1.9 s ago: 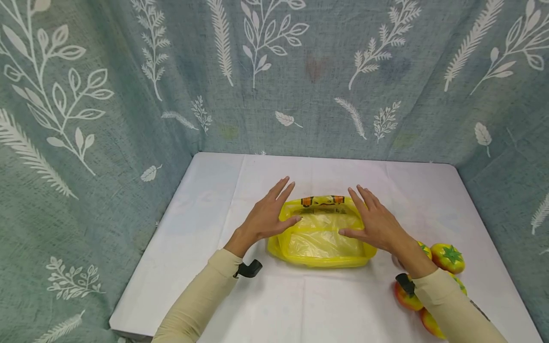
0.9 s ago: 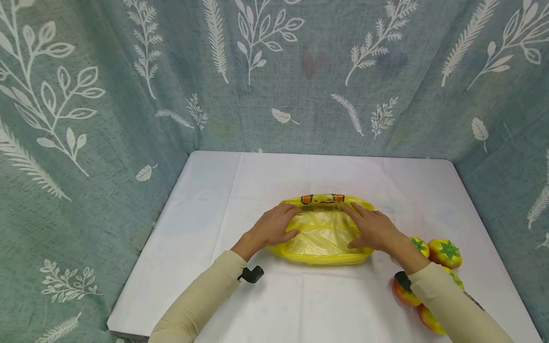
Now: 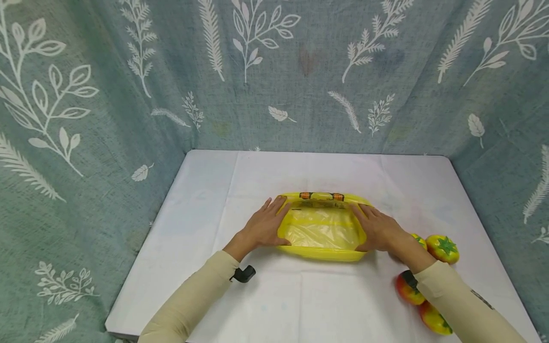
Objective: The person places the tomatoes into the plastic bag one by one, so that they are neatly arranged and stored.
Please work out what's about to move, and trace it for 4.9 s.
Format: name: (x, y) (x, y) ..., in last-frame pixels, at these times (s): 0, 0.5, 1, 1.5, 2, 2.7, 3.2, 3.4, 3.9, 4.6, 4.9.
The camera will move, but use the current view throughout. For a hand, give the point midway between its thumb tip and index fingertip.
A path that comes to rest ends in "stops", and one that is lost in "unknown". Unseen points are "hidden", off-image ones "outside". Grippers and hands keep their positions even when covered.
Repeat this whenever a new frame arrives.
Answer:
right hand: (342, 227) (341, 227) (340, 227) (340, 227) (348, 227) (396, 230) (436, 250) (445, 261) (443, 291) (433, 301) (427, 304)

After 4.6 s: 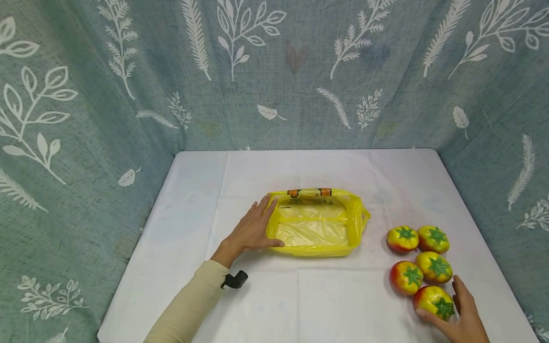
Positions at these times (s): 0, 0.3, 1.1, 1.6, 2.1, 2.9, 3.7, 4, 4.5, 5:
yellow-red tomato with green top: (433, 304) (433, 304) (445, 300) (457, 285) (446, 250) (383, 199) (320, 191) (302, 194) (283, 203) (280, 208)
right hand: (425, 291) (419, 294) (429, 294) (440, 275) (427, 243) (366, 199) (303, 192) (286, 196) (268, 204) (266, 210)

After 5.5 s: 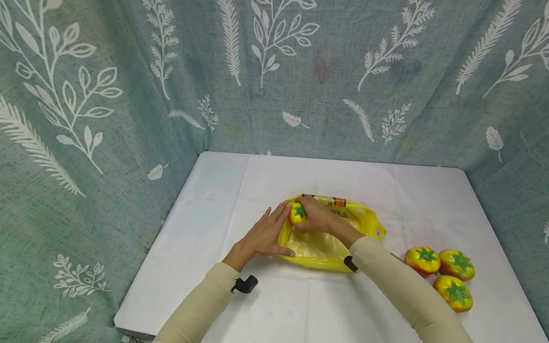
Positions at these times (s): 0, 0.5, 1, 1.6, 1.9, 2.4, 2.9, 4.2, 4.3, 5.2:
right hand: (283, 214) (283, 215) (283, 215) (287, 213) (292, 209) (299, 204) (326, 208) (430, 260) (437, 264) (460, 294)

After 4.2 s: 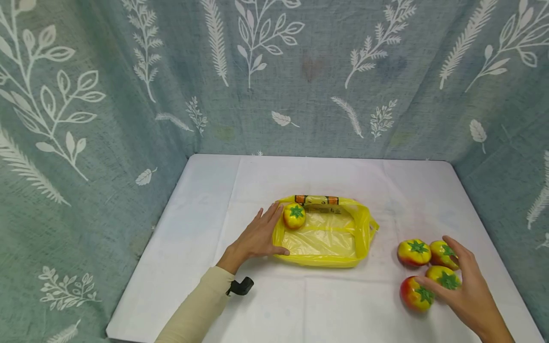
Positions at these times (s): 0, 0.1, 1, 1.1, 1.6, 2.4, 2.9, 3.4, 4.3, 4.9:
yellow-red tomato with green top: (443, 281) (443, 281) (443, 281) (443, 281) (443, 281) (443, 281) (443, 281) (444, 281) (450, 284) (459, 275)
right hand: (420, 253) (426, 257) (449, 284) (449, 286) (440, 294) (436, 293) (441, 281) (439, 274) (443, 278) (450, 268)

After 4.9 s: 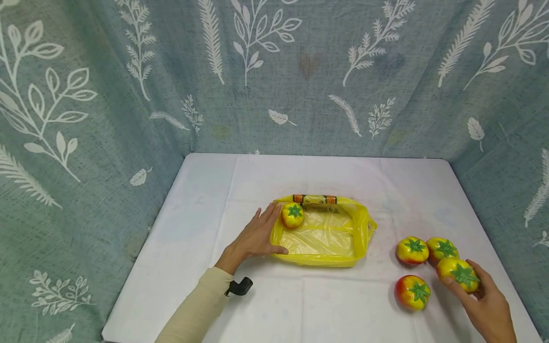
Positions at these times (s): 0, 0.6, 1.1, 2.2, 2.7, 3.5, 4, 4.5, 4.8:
yellow-red tomato with green top: (458, 275) (455, 258) (446, 239) (396, 202) (385, 198) (357, 195) (345, 195) (335, 198) (327, 201)
right hand: (448, 267) (443, 247) (432, 231) (382, 199) (371, 194) (341, 192) (330, 193) (320, 197) (312, 200)

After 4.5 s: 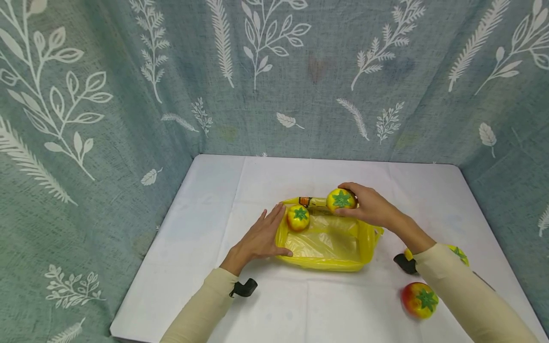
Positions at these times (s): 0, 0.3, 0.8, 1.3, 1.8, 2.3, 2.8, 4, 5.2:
yellow-red tomato with green top: (341, 201) (333, 204) (323, 208) (321, 210) (321, 212) stops
right hand: (326, 200) (319, 203) (309, 207) (308, 208) (307, 208) (307, 209) (307, 209) (311, 209) (330, 204)

